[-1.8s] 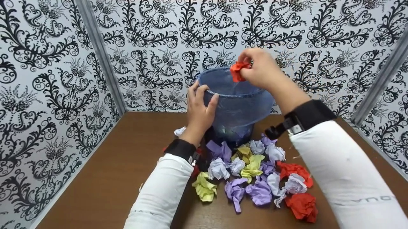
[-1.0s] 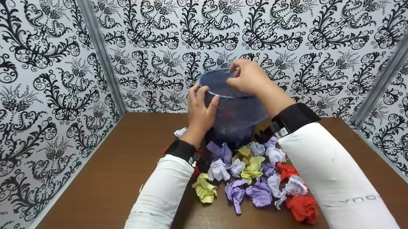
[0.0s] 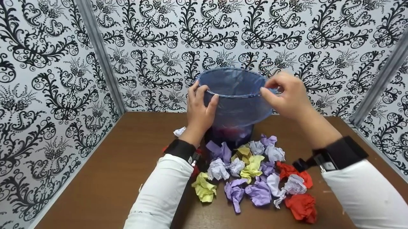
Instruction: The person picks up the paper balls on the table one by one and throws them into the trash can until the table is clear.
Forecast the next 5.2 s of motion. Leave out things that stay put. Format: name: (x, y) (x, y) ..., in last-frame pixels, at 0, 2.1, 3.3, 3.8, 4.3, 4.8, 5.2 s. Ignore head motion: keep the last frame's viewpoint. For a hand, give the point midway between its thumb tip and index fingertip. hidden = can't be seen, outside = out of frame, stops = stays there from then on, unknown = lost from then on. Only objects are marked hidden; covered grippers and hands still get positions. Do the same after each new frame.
purple crumpled paper ball: (268, 141) hidden (285, 120) (294, 97) (266, 69) (243, 80) (242, 81)
right hand: (266, 91) (270, 146) (282, 116) (292, 90) (270, 67) (246, 76) (247, 79)

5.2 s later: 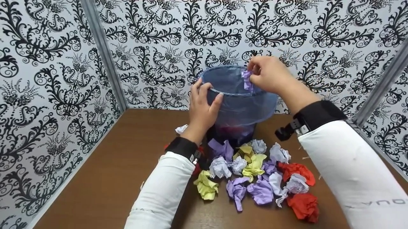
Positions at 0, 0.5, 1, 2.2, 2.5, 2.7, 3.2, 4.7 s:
white crumpled paper ball: (279, 153) (279, 153) (279, 153) (279, 153) (278, 156) (279, 157) (281, 156) (286, 141)
right hand: (251, 77) (253, 78) (277, 97) (279, 154) (280, 156) (282, 159) (284, 157) (288, 143)

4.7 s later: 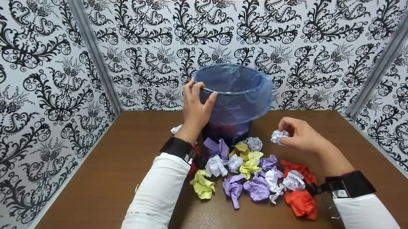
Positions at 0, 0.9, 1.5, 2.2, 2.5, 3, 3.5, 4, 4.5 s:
white crumpled paper ball: (279, 137) (277, 135) (278, 134) (279, 129) (281, 127) (285, 118) (274, 73) (250, 67) (245, 74)
right hand: (282, 139) (282, 137) (283, 136) (282, 130) (284, 128) (288, 118) (276, 76) (251, 70) (247, 77)

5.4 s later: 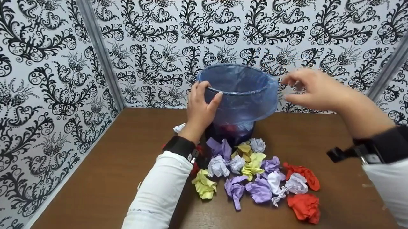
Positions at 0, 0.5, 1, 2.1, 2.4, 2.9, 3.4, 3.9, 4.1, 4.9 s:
red crumpled paper ball: (303, 174) (303, 174) (303, 174) (301, 172) (300, 171) (299, 169) (299, 139) (303, 92) (295, 77) (253, 69)
right hand: (283, 95) (290, 150) (293, 170) (299, 171) (300, 171) (300, 168) (304, 143) (303, 95) (297, 80) (256, 69)

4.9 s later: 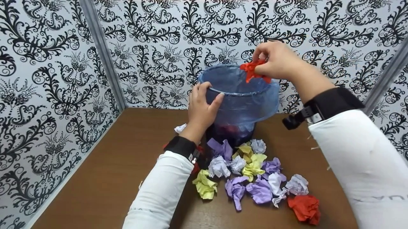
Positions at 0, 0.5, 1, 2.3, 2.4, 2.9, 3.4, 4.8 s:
white crumpled paper ball: (297, 185) (297, 185) (297, 185) (298, 185) (298, 184) (299, 181) (301, 176) (282, 77)
right hand: (257, 70) (249, 71) (270, 97) (297, 185) (299, 185) (300, 182) (302, 177) (283, 81)

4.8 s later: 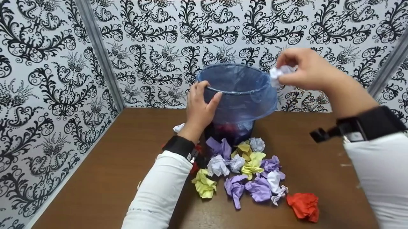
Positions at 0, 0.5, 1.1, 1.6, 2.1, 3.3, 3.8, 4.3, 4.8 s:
white crumpled paper ball: (280, 75) (257, 67) (253, 77) hidden hidden hidden hidden hidden hidden
red crumpled paper ball: (303, 206) (303, 206) (303, 206) (303, 206) (303, 206) (300, 200) (301, 199) (303, 193) (306, 158)
right hand: (281, 79) (259, 68) (254, 75) (260, 83) (285, 140) (304, 203) (306, 199) (306, 193) (304, 162)

